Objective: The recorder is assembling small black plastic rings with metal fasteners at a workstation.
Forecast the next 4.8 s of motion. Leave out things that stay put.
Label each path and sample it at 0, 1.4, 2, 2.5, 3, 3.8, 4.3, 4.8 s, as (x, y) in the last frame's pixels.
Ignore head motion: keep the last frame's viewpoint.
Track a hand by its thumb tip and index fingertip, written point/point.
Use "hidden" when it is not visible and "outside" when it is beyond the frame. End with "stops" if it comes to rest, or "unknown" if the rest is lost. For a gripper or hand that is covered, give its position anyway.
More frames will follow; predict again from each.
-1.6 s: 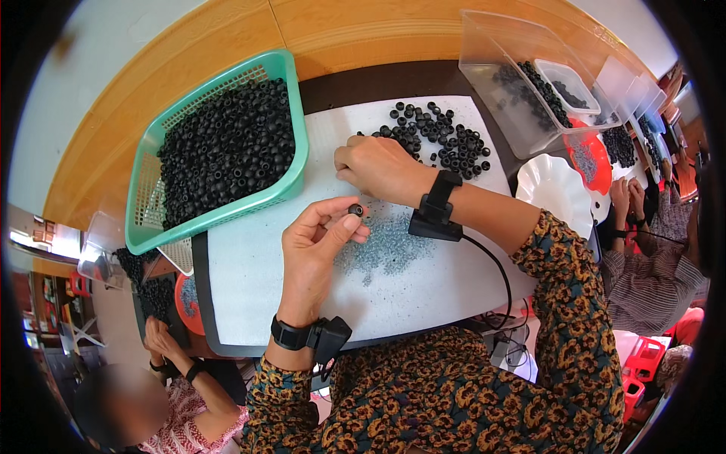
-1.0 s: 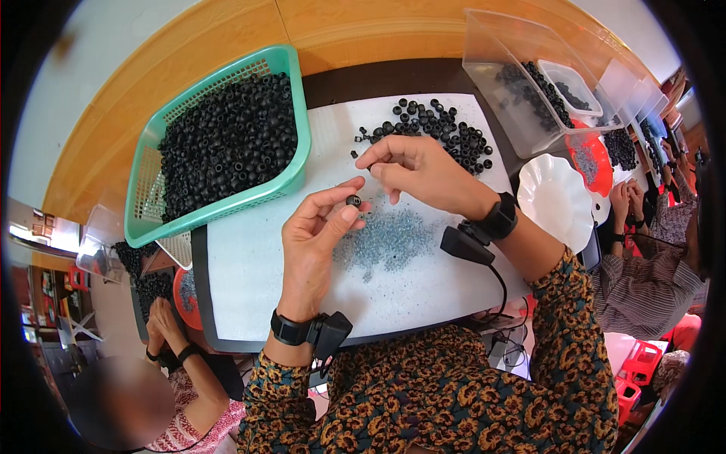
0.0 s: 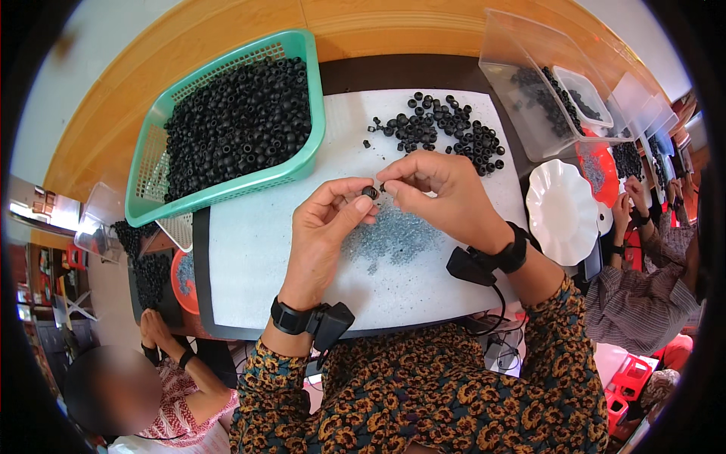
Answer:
black plastic ring: (370, 193) (381, 214) hidden hidden hidden hidden hidden hidden
black plastic ring: hidden hidden hidden (424, 156) (404, 169) (377, 197) (349, 183) (337, 180)
left hand: (365, 202)/(370, 184) (384, 226)/(387, 203) (375, 213)/(366, 170) (370, 206)/(363, 169) (364, 203)/(368, 182) (375, 208)/(377, 187) (348, 193)/(347, 176) (334, 187)/(334, 173)
right hand: (393, 186)/(385, 179) (396, 210)/(389, 228) (535, 99)/(506, 92) (436, 153)/(433, 148) (413, 173)/(410, 170) (394, 189)/(388, 196) (423, 164)/(421, 161) (403, 181)/(400, 176)

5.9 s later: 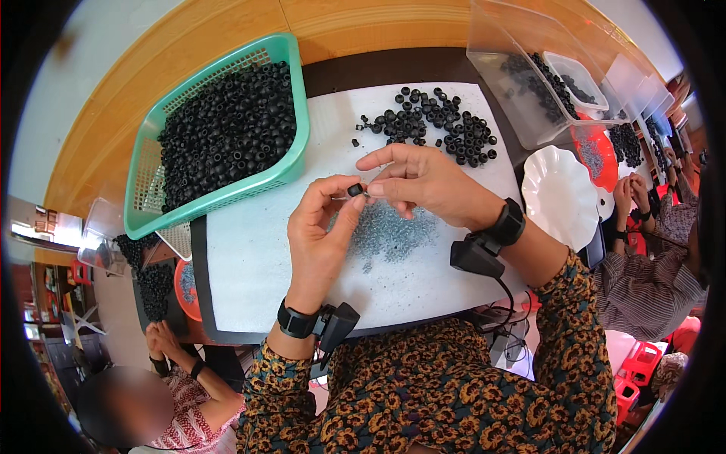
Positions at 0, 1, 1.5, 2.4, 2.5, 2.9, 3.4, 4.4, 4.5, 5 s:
black plastic ring: (355, 190) (343, 179) (345, 196) (343, 177) hidden hidden hidden hidden hidden hidden
small metal spring fastener: (366, 192) (355, 181) (354, 187) (375, 170) (375, 172) (375, 175) stops
left hand: (363, 202)/(359, 181) (351, 188)/(347, 171) (354, 201)/(345, 183) (372, 185)/(370, 169) (373, 186)/(373, 173) (368, 183)/(370, 174) (369, 185)/(368, 176) (374, 190)/(373, 178) stops
right hand: (375, 189)/(364, 170) (364, 182)/(356, 159) (364, 188)/(358, 186) (387, 170)/(376, 159) (387, 173)/(377, 159) (382, 183)/(376, 166) (384, 186)/(377, 164) (386, 174)/(380, 177) (384, 173)/(378, 173) (387, 174)/(378, 165)

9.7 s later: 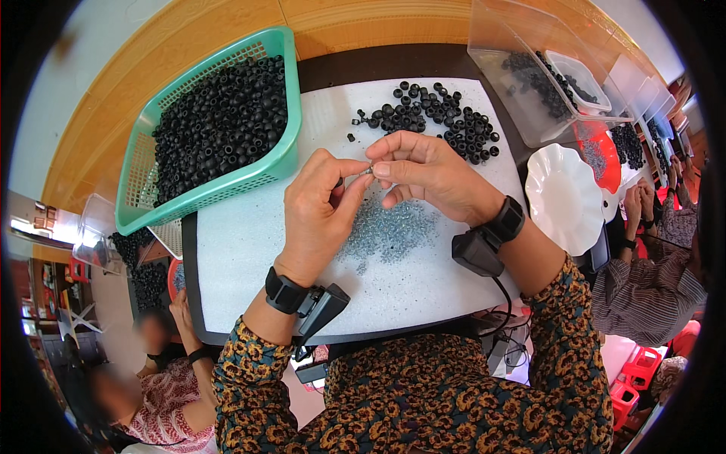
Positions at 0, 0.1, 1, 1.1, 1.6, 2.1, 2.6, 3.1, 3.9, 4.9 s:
black plastic ring: (339, 182) (339, 182) (340, 182) (340, 184) (336, 179) (342, 167) (362, 167) (365, 166) (342, 159) (358, 164)
small metal spring fastener: (369, 170) (371, 171) (370, 168) (370, 167) (369, 166) (372, 162) (376, 157) (373, 166) hidden hidden
left hand: (367, 178)/(365, 169) (368, 179)/(366, 171) (365, 178)/(360, 175) (365, 180)/(359, 176) (361, 174)/(359, 171) (352, 173)/(365, 153) (360, 176)/(368, 160) (356, 173)/(370, 161) (334, 164)/(355, 159) (351, 167)/(364, 158)
right hand: (383, 166)/(369, 158) (384, 167)/(369, 155) (388, 173)/(380, 156) (389, 170)/(381, 159) (381, 171)/(378, 165) (383, 168)/(383, 158) (390, 153)/(381, 148) (386, 169)/(377, 156) (440, 113)/(427, 100) (391, 145)/(382, 137)

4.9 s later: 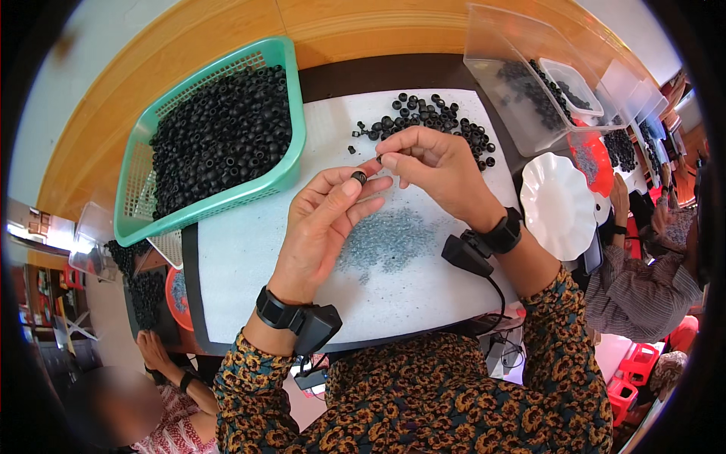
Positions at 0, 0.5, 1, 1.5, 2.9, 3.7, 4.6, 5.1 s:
black plastic ring: (358, 178) (356, 177) (366, 182) (367, 182) (372, 185) hidden hidden hidden
left hand: (352, 181)/(365, 172) (350, 181)/(362, 172) (359, 188)/(367, 179) (367, 191)/(370, 178) (368, 199)/(374, 168) (329, 174)/(335, 158) (337, 178)/(345, 166) unknown
right hand: (390, 159)/(382, 150) (391, 174)/(380, 163) (390, 173)/(382, 165) (382, 187)/(381, 178) (394, 168)/(380, 191) (406, 156)/(405, 152) (411, 149)/(405, 145) (420, 140)/(418, 137)

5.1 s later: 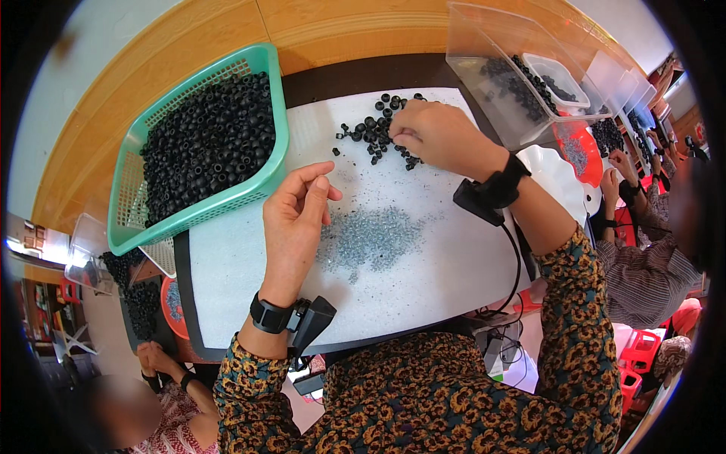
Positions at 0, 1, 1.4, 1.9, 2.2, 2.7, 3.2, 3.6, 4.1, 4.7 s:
black plastic ring: hidden hidden hidden (380, 154) (364, 186) (361, 185) (353, 181) (330, 175) (323, 172) (323, 173)
right hand: (404, 138)/(402, 136) (413, 142)/(407, 137) (399, 147)/(397, 141) (389, 157)/(377, 133) (379, 186)/(358, 156) (376, 189)/(356, 152) (370, 184)/(353, 152) (377, 165)/(375, 160) (370, 182)/(369, 178) (354, 180)/(358, 173)

